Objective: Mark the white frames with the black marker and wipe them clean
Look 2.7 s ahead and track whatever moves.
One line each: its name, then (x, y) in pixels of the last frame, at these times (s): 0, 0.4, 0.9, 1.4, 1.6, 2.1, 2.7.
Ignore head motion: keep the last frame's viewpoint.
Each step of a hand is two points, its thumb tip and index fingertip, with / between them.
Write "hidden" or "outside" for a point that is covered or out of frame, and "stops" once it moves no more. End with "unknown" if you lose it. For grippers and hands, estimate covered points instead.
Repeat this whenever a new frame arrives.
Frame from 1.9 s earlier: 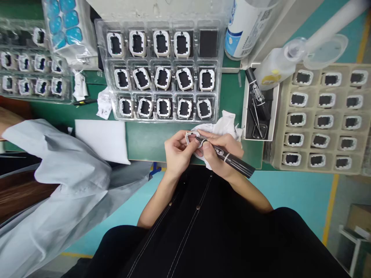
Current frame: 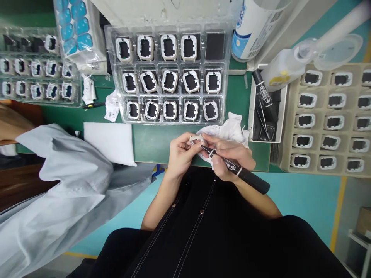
black marker: (237, 169) (234, 173) (235, 166) (232, 161) (245, 170) (255, 172) (252, 170)
white watch frame: (197, 142) (196, 143) (201, 143) (204, 143) (207, 144) (215, 103) (227, 42)
left hand: (206, 142)/(203, 144) (204, 143)/(196, 146) (211, 141)/(202, 144) (215, 139)/(205, 143) (215, 140)/(208, 142) (218, 46)/(207, 25) (172, 132)/(171, 127)
right hand: (212, 157)/(213, 156) (209, 160)/(210, 160) (209, 151)/(212, 149) (208, 146)/(210, 147) (225, 151)/(230, 149) (240, 153)/(243, 152) (236, 153)/(239, 152)

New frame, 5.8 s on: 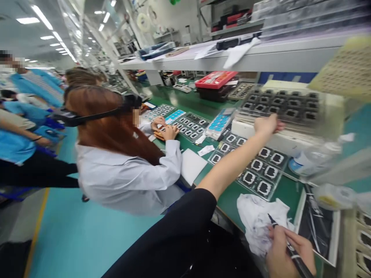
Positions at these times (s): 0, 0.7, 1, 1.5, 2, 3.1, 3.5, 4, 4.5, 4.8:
black marker: hidden (293, 258) (290, 259) (277, 264) (286, 250) (295, 249) (301, 213) (274, 234) (271, 228) (271, 228)
white watch frame: (216, 158) (216, 158) (216, 158) (213, 158) (217, 166) (253, 192) (248, 203) (249, 198) stops
crumpled white cloth: (260, 219) (260, 219) (260, 219) (260, 219) (260, 219) (275, 208) (277, 198) (285, 197) stops

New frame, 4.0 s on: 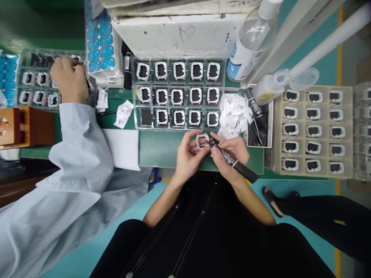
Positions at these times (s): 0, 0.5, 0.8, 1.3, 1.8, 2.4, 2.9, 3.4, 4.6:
black marker: (234, 161) (229, 159) (230, 158) (229, 158) (228, 161) (224, 165) (227, 161) stops
left hand: (213, 146)/(202, 133) (208, 140)/(205, 136) (208, 140)/(205, 143) (207, 141)/(204, 145) (205, 142)/(203, 147) (207, 142)/(203, 147) stops
right hand: (210, 147)/(217, 146) (207, 146)/(209, 148) (207, 145)/(209, 148) (207, 144)/(210, 147) (205, 145)/(205, 148) (204, 145)/(205, 152) (208, 144)/(207, 148) (206, 145)/(204, 149) (208, 145)/(208, 149)

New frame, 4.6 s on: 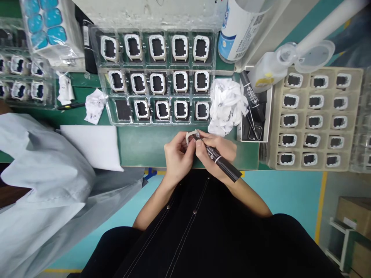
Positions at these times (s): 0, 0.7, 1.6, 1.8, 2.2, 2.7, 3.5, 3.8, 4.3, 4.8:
black marker: (220, 161) (220, 162) (225, 162) (227, 165) (225, 165) (225, 163) (239, 107) (277, 134) (264, 145) (247, 142)
white watch frame: (192, 138) (194, 139) (191, 140) (190, 141) (188, 141) (191, 141) (195, 143) (194, 145) (223, 144) (218, 151)
crumpled white cloth: (227, 106) (227, 106) (227, 106) (227, 106) (227, 106) (227, 106) (222, 109) (232, 115) (232, 118) (227, 119)
left hand: (198, 138)/(194, 143) (196, 139)/(196, 143) (202, 139)/(196, 138) (200, 140)/(195, 140) (197, 139)/(194, 141) (204, 140)/(196, 142) (204, 142)/(202, 143) (202, 145)/(202, 145) (230, 148)/(231, 144) (222, 154)/(225, 150)
right hand: (196, 143)/(197, 147) (197, 141)/(196, 146) (200, 144)/(202, 151) (199, 147)/(200, 150) (196, 149)/(200, 152) (198, 147)/(203, 149) (242, 103)/(230, 92) (263, 128)/(264, 120) (247, 136)/(257, 135) (233, 135)/(237, 140)

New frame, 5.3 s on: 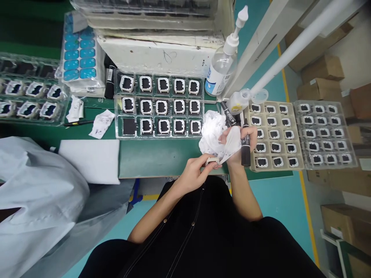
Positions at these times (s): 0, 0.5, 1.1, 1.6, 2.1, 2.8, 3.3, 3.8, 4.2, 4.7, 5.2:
black marker: (246, 144) (238, 149) (216, 156) (226, 154) (227, 153) (254, 151) (231, 142) (216, 146) (231, 162) (217, 167) (216, 169)
white watch frame: (212, 161) (202, 146) (198, 145) (190, 145) (193, 147) (196, 151) (134, 127) (126, 123) hidden hidden hidden
crumpled white cloth: (219, 137) (216, 133) (211, 133) (213, 133) (213, 134) (224, 148) (211, 139) (210, 131) (213, 132) stops
left hand: (215, 163)/(217, 163) (209, 144)/(207, 146) (201, 144)/(204, 145) (198, 141)/(194, 145) (201, 143)/(197, 147) (204, 148)/(202, 152) (143, 125)/(131, 124) (128, 126)/(121, 123) (143, 126)/(137, 125) (150, 127)/(144, 121) (146, 127)/(142, 129)
right hand: (233, 129)/(240, 138) (221, 133)/(230, 145) (203, 144)/(212, 152) (210, 140)/(220, 149) (209, 139)/(221, 150) (240, 139)/(236, 144) (220, 140)/(226, 133) (206, 142)/(211, 134) (214, 149)/(218, 145) (203, 155)/(203, 156) (203, 158)/(200, 156)

